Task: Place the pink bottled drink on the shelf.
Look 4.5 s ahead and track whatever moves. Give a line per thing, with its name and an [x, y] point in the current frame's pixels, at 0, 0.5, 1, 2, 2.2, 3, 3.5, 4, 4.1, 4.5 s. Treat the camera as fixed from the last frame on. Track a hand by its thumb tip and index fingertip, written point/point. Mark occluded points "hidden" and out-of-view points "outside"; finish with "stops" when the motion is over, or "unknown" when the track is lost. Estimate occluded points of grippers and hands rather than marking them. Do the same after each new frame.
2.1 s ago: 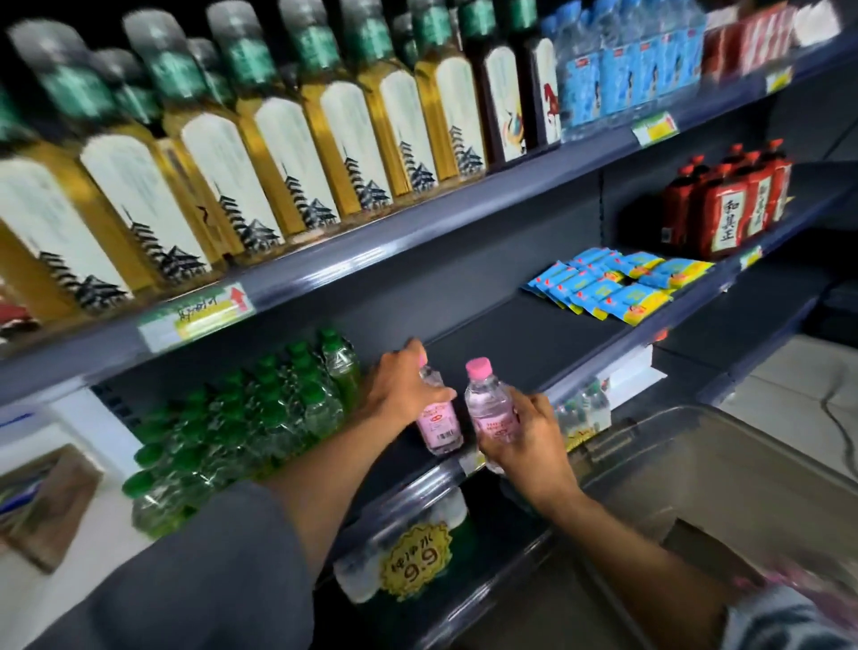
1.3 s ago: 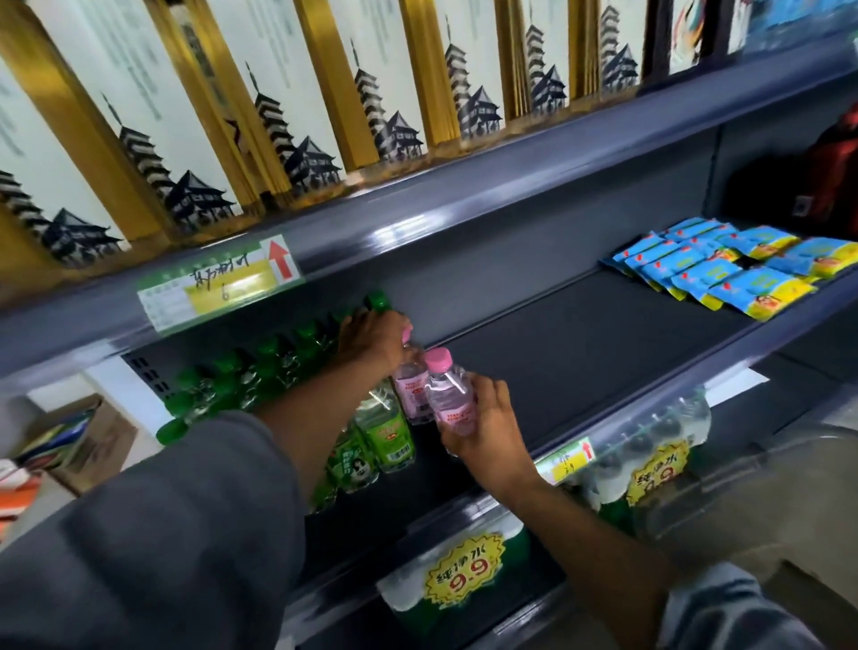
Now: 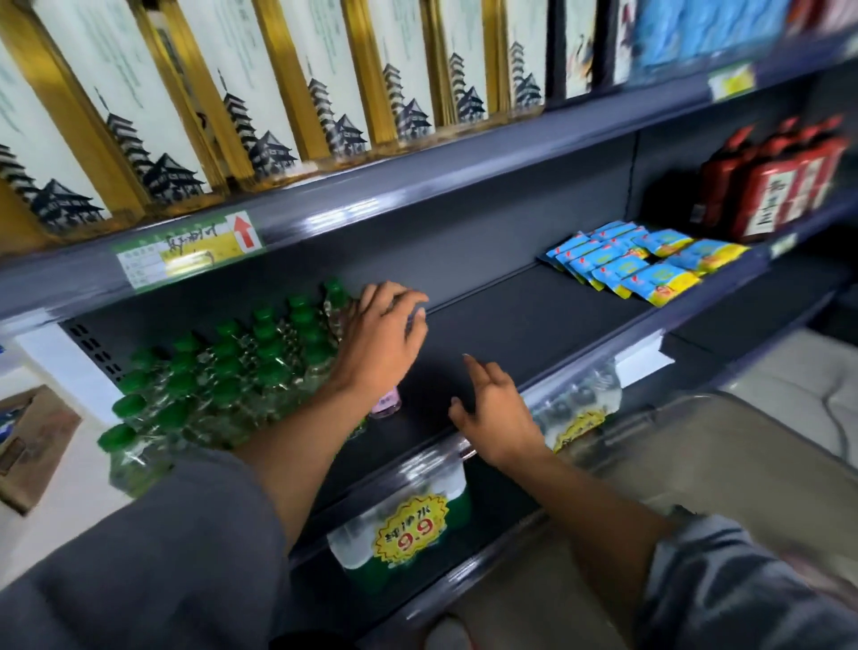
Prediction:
pink bottled drink: hidden hidden hidden outside outside [756, 576] [634, 426] [474, 355] [446, 349] [409, 341]
pink bottled drink: hidden hidden hidden outside outside [821, 536] [714, 409] [541, 350] [518, 345] [452, 341]
left hand: [417, 311]/[419, 301] [660, 444]/[652, 428] [826, 596]/[813, 570] [809, 615]/[798, 622] [811, 618]/[785, 610] [768, 512]/[742, 495] [658, 386]/[648, 370] [485, 314]/[471, 319] [458, 310]/[447, 309] [413, 305]/[405, 301]
right hand: [455, 398]/[472, 354] [705, 474]/[730, 422] outside outside outside [813, 548]/[848, 520] [710, 428]/[739, 396] [538, 368]/[559, 327] [510, 361]/[530, 321] [444, 352]/[461, 319]

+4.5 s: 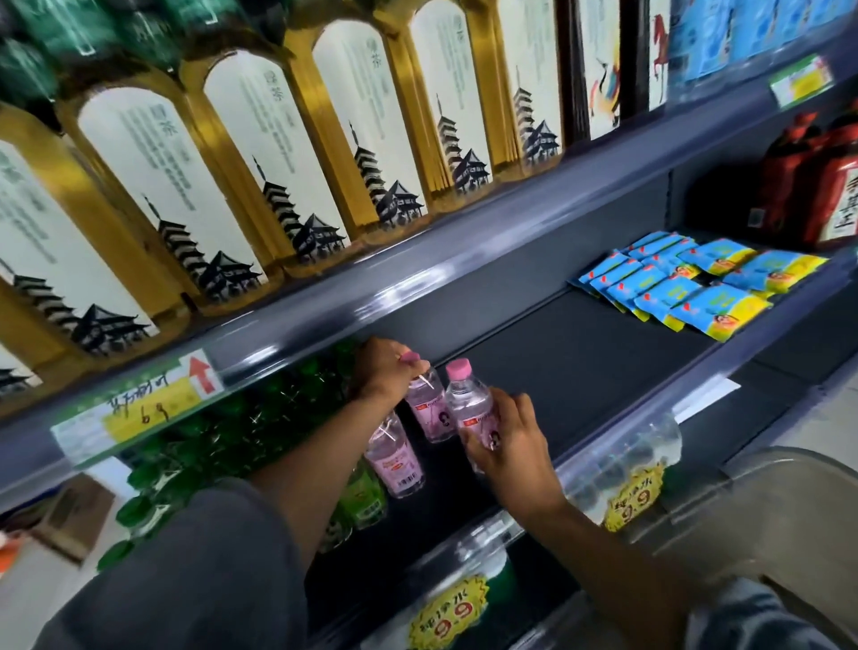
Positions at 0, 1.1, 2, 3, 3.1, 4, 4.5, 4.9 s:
pink bottled drink: [428, 399] [388, 354] stops
pink bottled drink: [473, 411] [400, 381] stops
left hand: [428, 369]/[417, 367] [384, 333]/[378, 330] [466, 339]/[462, 335] [779, 635]/[772, 627] outside outside outside outside
right hand: [464, 432]/[482, 389] [400, 404]/[416, 374] [506, 402]/[527, 352] outside/[803, 613] outside outside outside outside

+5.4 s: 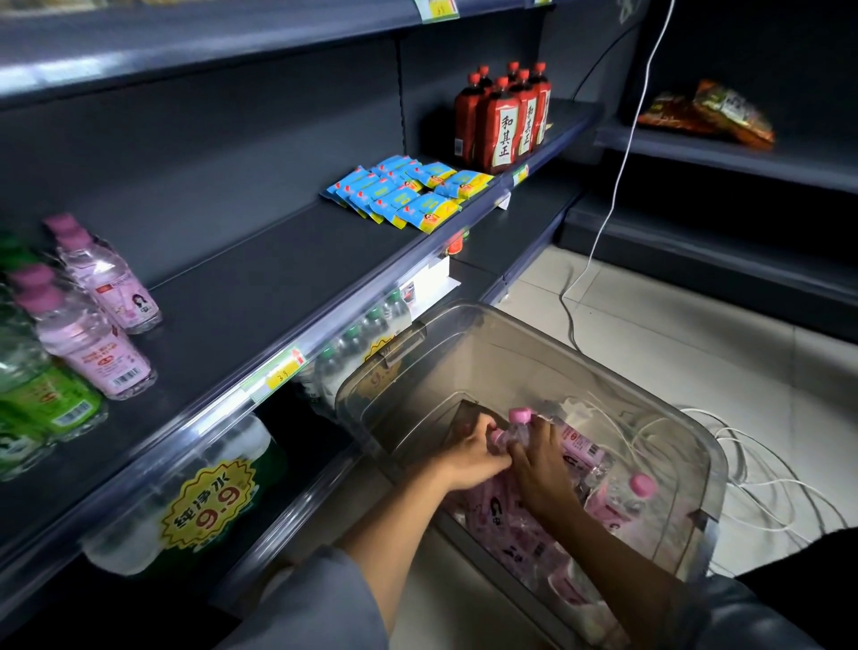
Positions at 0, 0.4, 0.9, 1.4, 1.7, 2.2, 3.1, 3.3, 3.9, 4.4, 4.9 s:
pink bottled drink: [493, 493] [476, 447] [354, 352] [207, 299] [162, 307] [137, 320] [124, 293] [111, 289] [114, 290] [117, 297] [117, 297]
pink bottled drink: [532, 462] [511, 421] [383, 323] [256, 292] [232, 289] [182, 317] [147, 320] [141, 316] [143, 316] [150, 320] [150, 320]
left hand: [514, 457]/[498, 428] [488, 439]/[484, 396] [361, 340]/[339, 284] [215, 272]/[186, 230] [179, 282]/[148, 243] [138, 297]/[110, 254] [93, 276]/[126, 255] [86, 264]/[93, 266] [84, 254]/[98, 232] [239, 304]/[252, 283] [406, 399]/[410, 362]
right hand: [511, 435]/[512, 423] [488, 419]/[514, 379] [360, 335]/[383, 279] [225, 295]/[258, 248] [199, 294]/[235, 251] [147, 329]/[186, 282] [143, 355]/[172, 320] [140, 351]/[172, 321] [135, 367]/[177, 314] [250, 355]/[266, 325] [426, 421]/[430, 380]

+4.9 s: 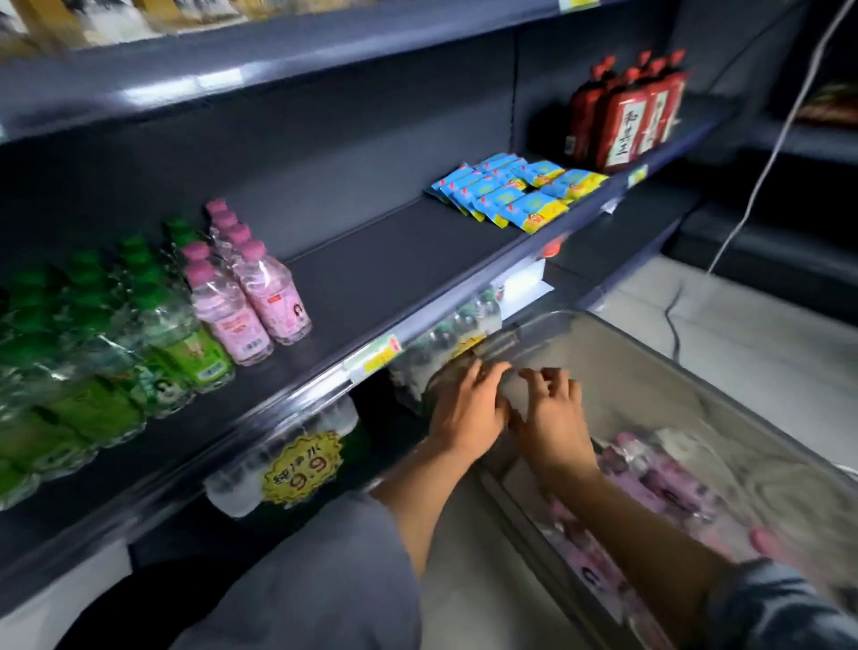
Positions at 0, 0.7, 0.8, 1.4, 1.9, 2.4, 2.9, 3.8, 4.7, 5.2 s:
pink bottled drink: hidden [602, 583] [602, 583] [608, 594] [619, 589] [590, 503] [503, 366] [334, 229] [277, 231] [266, 215]
pink bottled drink: hidden [644, 524] [643, 522] [643, 518] [638, 510] [656, 458] [556, 368] [366, 254] [314, 260] [293, 249]
left hand: [500, 401]/[508, 364] [565, 511]/[563, 501] [556, 524]/[555, 511] [550, 556]/[543, 535] [579, 545]/[569, 540] [609, 465]/[591, 452] [502, 338]/[492, 327] [329, 196]/[318, 199] [264, 201]/[258, 201] [259, 197]/[259, 202]
right hand: [519, 426]/[526, 385] [603, 531]/[632, 484] [608, 539]/[633, 492] [615, 539]/[647, 497] [598, 531]/[648, 478] [607, 463]/[659, 433] [523, 388]/[570, 339] [347, 281]/[374, 241] [310, 282]/[326, 250] [300, 285]/[309, 246]

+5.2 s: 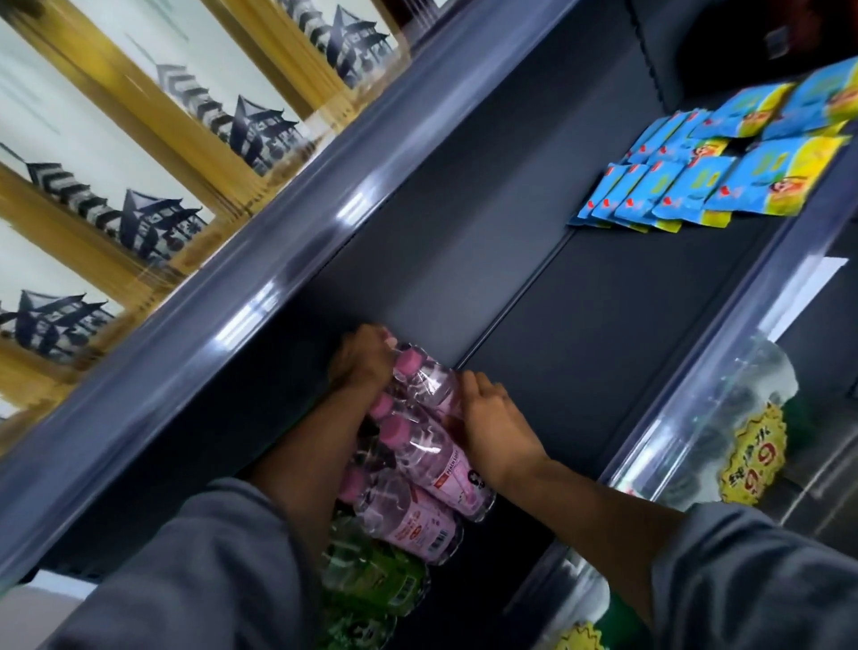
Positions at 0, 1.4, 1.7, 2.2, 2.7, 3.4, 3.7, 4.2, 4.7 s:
left hand: [386, 340]/[389, 342] [432, 341]/[421, 320] [478, 351]/[470, 319] outside/[851, 406] outside outside outside outside outside
right hand: [462, 428]/[455, 377] [495, 417]/[498, 354] [545, 397]/[557, 335] outside outside outside outside outside outside

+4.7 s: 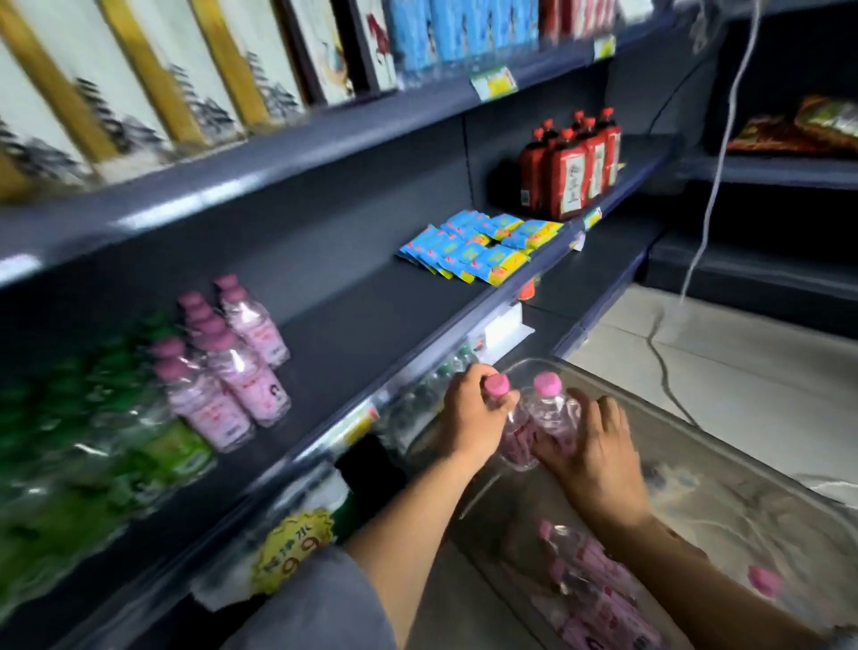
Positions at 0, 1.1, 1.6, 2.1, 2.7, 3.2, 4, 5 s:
pink bottled drink: [513, 426] [276, 333] [259, 332] [252, 329] [255, 336] [255, 336] hidden hidden
pink bottled drink: [556, 420] [323, 342] [306, 353] [287, 356] [277, 360] stops
pink bottled drink: [753, 594] [753, 594] [753, 594] [753, 594] [753, 594] [753, 594] [753, 594] [720, 596]
left hand: [513, 399]/[500, 385] [266, 297]/[260, 288] [244, 301]/[240, 297] [253, 301]/[250, 303] [318, 312]/[325, 309] [442, 406]/[441, 386] [622, 497]/[613, 466] outside
right hand: [533, 441]/[569, 393] [304, 356]/[325, 310] [286, 359]/[304, 314] [284, 368]/[291, 317] [337, 383]/[344, 319] [475, 429]/[487, 370] [682, 529]/[690, 494] [728, 576]/[717, 560]

